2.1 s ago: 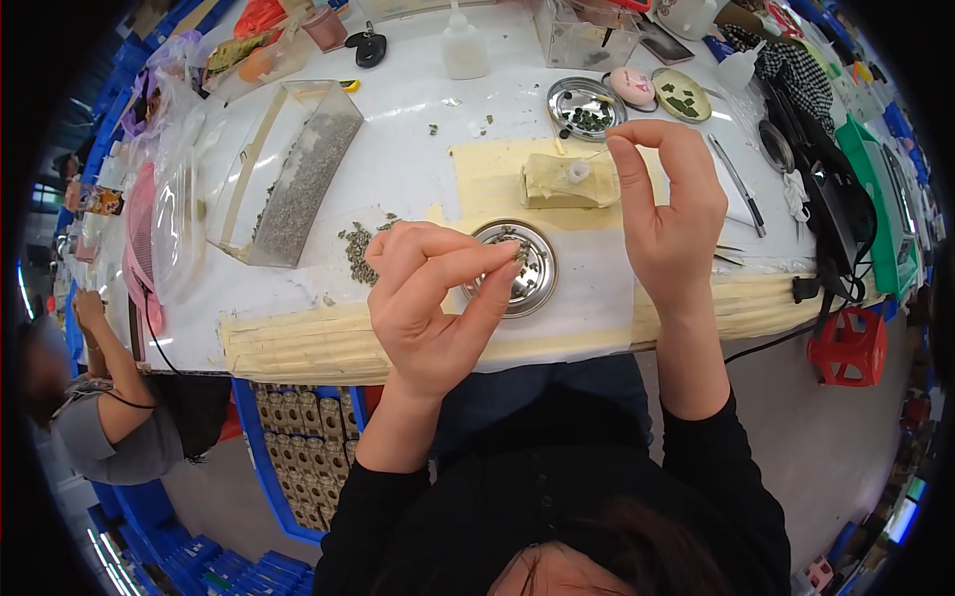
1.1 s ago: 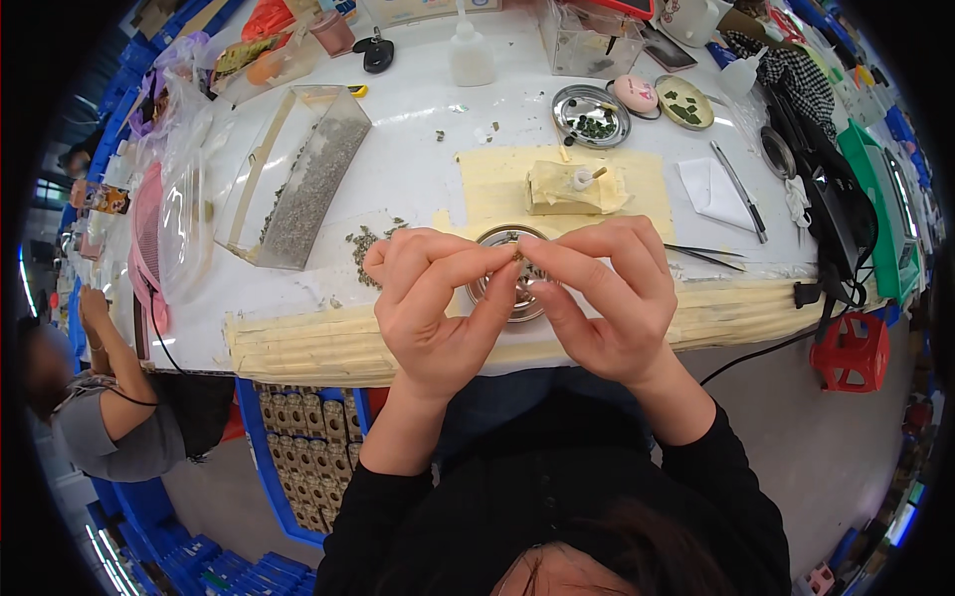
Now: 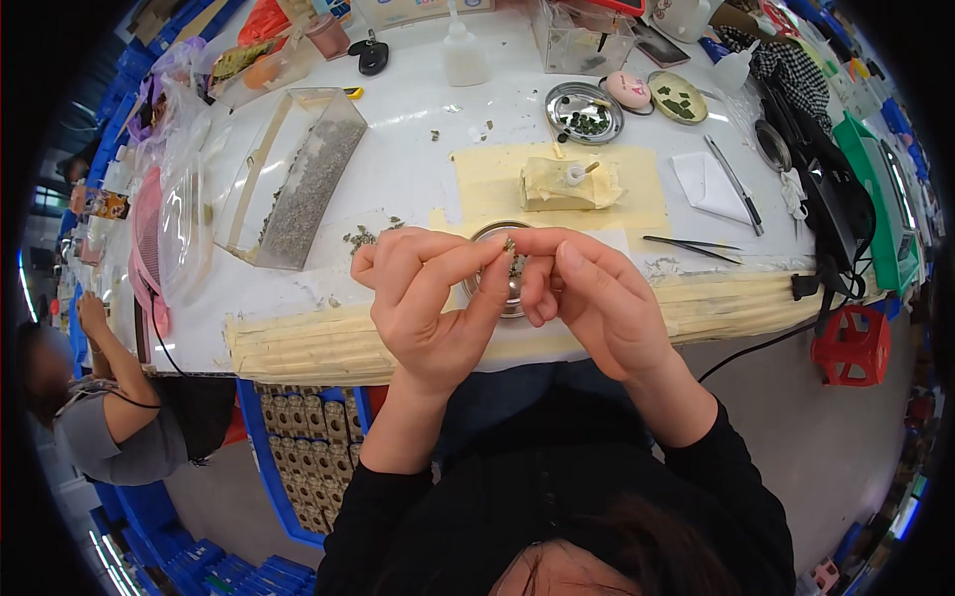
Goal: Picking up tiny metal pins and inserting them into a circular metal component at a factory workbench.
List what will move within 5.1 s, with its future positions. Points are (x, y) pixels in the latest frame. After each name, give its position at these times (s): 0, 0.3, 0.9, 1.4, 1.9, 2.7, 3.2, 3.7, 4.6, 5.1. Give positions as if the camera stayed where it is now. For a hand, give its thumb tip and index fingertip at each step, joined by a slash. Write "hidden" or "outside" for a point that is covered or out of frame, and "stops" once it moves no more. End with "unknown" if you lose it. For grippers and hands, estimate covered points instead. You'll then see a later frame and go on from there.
tiny metal jewelry component: (510, 246) (500, 243) (504, 254) (531, 301) (542, 325) (523, 301) (510, 271) (516, 249) stops
left hand: (502, 255)/(497, 242) (497, 254)/(491, 241) (507, 262)/(501, 248) (527, 308)/(524, 291) (536, 337)/(530, 322) (512, 312)/(512, 299) (499, 283)/(505, 267) (511, 265)/(501, 247) (507, 267)/(501, 247) (504, 260)/(497, 245)
right hand: (557, 259)/(507, 238) (500, 324)/(488, 254) (509, 310)/(503, 263) (545, 308)/(526, 291) (558, 334)/(550, 313) (538, 313)/(543, 298) (528, 271)/(520, 258) (545, 262)/(527, 235) (551, 259)/(514, 249) (525, 284)/(516, 242)

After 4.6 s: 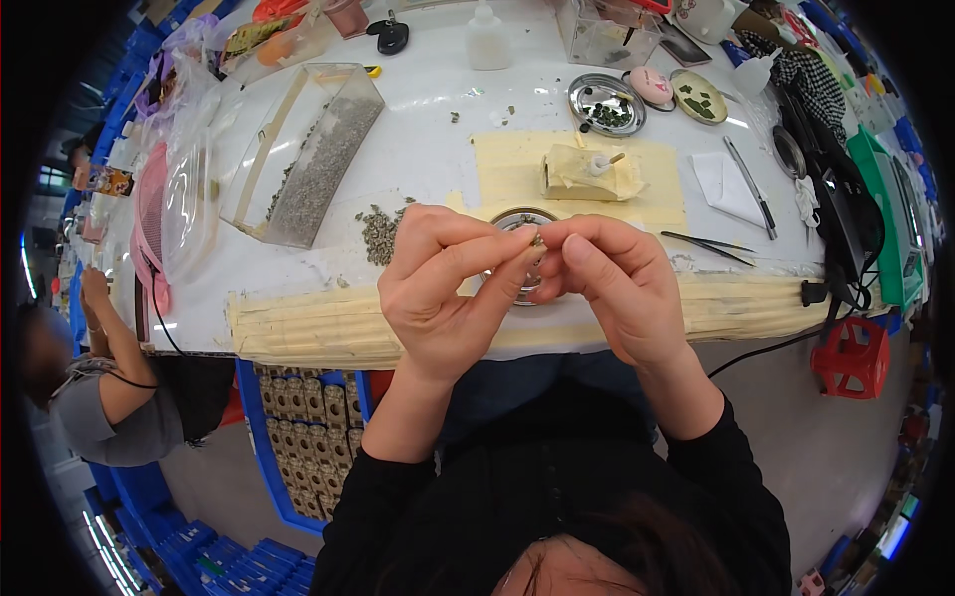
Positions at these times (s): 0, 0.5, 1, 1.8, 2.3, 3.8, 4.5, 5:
left hand: (526, 253)/(523, 232) (523, 246)/(519, 229) (523, 246)/(519, 229) (533, 251)/(535, 235) (528, 249)/(527, 232) (530, 250)/(535, 232) (538, 258)/(542, 238) (529, 255)/(529, 235)
right hand: (573, 248)/(535, 236) (546, 272)/(539, 227) (561, 271)/(535, 222) (559, 244)/(555, 237) (547, 253)/(547, 219) (550, 258)/(534, 250) (558, 246)/(550, 235) (546, 257)/(550, 230)

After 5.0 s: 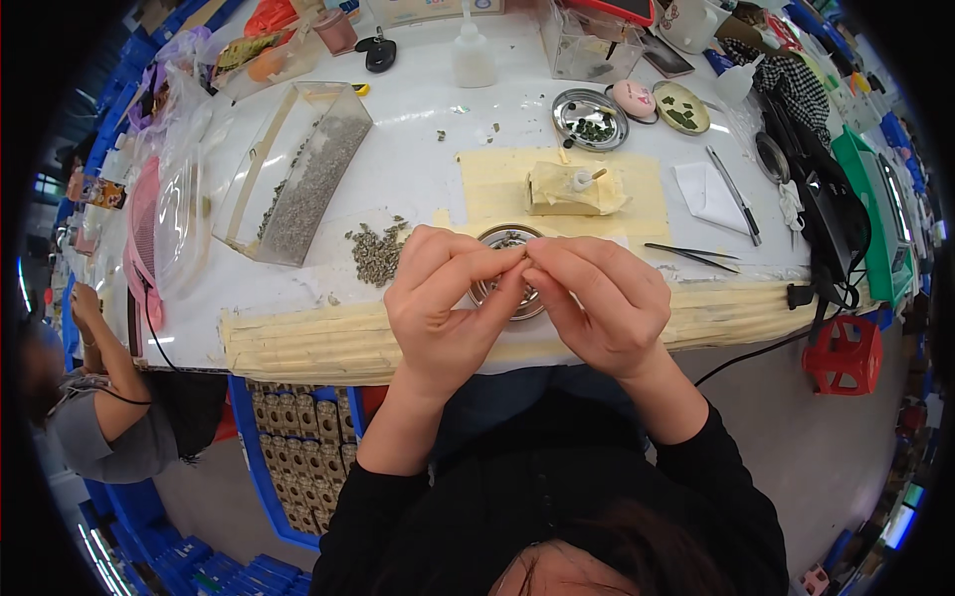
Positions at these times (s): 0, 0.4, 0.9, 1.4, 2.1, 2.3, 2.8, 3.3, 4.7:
right hand: (531, 273)/(535, 246) (534, 270)/(531, 242) (529, 269)/(531, 244) (547, 257)/(534, 249) (539, 274)/(524, 252) (537, 290)/(529, 253) (541, 276)/(523, 251) (526, 295)/(527, 255) (536, 273)/(535, 254)

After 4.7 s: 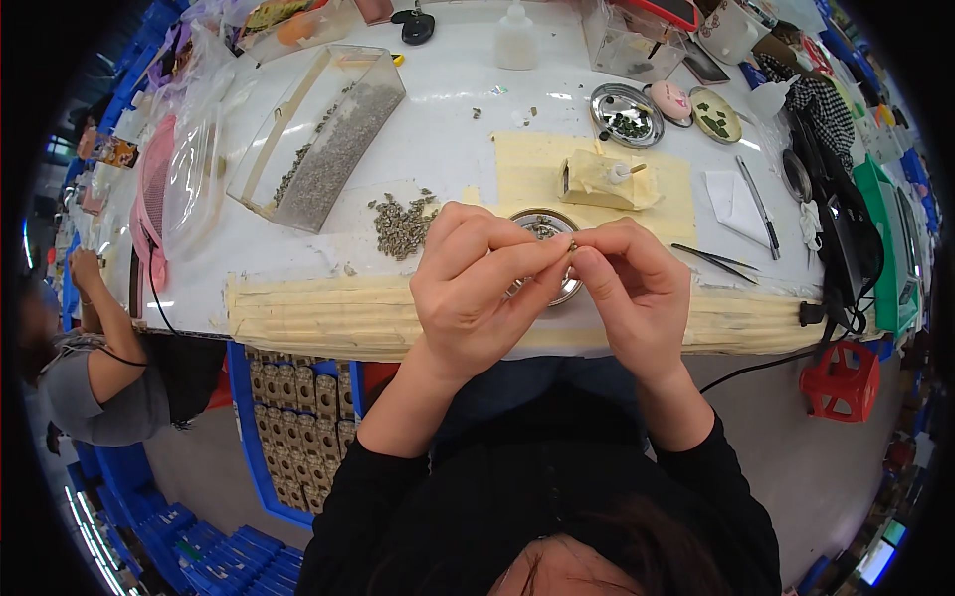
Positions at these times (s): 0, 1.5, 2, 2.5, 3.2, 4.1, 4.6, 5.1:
tiny metal jewelry component: (573, 246) (571, 242) (534, 264) hidden hidden hidden hidden hidden
tiny metal jewelry component: hidden hidden hidden hidden hidden (433, 176) (568, 225) (569, 234)
left hand: (554, 256)/(562, 240) (552, 254)/(561, 240) (516, 276)/(522, 259) (501, 273)/(498, 254) (514, 275)/(501, 254) (427, 182)/(421, 181) (552, 224)/(559, 221) (552, 249)/(550, 230)
right hand: (567, 260)/(568, 242) (587, 243)/(576, 231) (625, 233)/(595, 225) (626, 236)/(597, 238) (568, 289)/(570, 264) (605, 272)/(588, 272) (577, 238)/(582, 219) (575, 239)/(579, 221)

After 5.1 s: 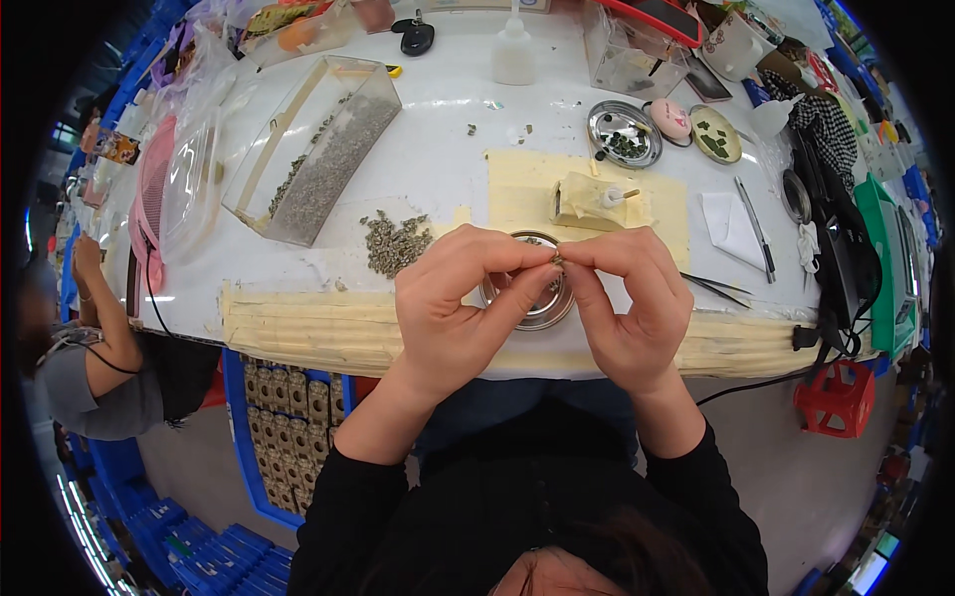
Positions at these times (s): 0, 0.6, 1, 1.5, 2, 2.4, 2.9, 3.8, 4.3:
tiny metal jewelry component: (558, 259) (555, 257) (549, 266) (553, 270) (551, 283) (555, 291) (559, 290) (558, 265) (551, 280)
left hand: (540, 273)/(539, 254) (540, 268)/(536, 249) (539, 280)/(542, 253) (533, 275)/(542, 256) (533, 282)/(544, 270) (536, 292)/(544, 282) (542, 301)/(549, 278) (542, 272)/(540, 256) (534, 291)/(551, 276)
right hand: (565, 264)/(569, 248) (566, 263)/(575, 252) (559, 270)/(567, 263) (556, 273)/(563, 259) (549, 287)/(550, 266) (554, 297)/(568, 287) (560, 292)/(571, 284) (568, 272)/(568, 252) (557, 293)/(557, 270)

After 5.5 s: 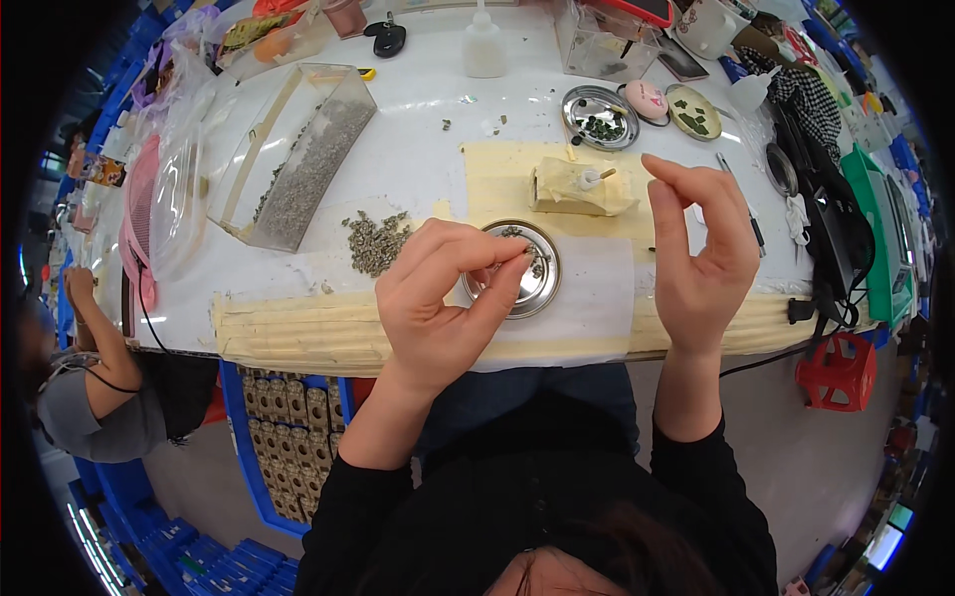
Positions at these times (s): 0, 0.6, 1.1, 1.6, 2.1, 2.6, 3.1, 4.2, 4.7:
thin glue applicator needle with tan handle: (606, 174) (623, 206) (588, 242) (583, 242) (627, 185) (606, 174) stops
right hand: (645, 190)/(648, 161) (628, 206)/(635, 198) (617, 231)/(595, 224) (611, 232)/(593, 223) (653, 174)/(650, 174) (598, 202)/(600, 178) (542, 266)/(541, 257) (535, 301)/(531, 246) (536, 318)/(527, 256)

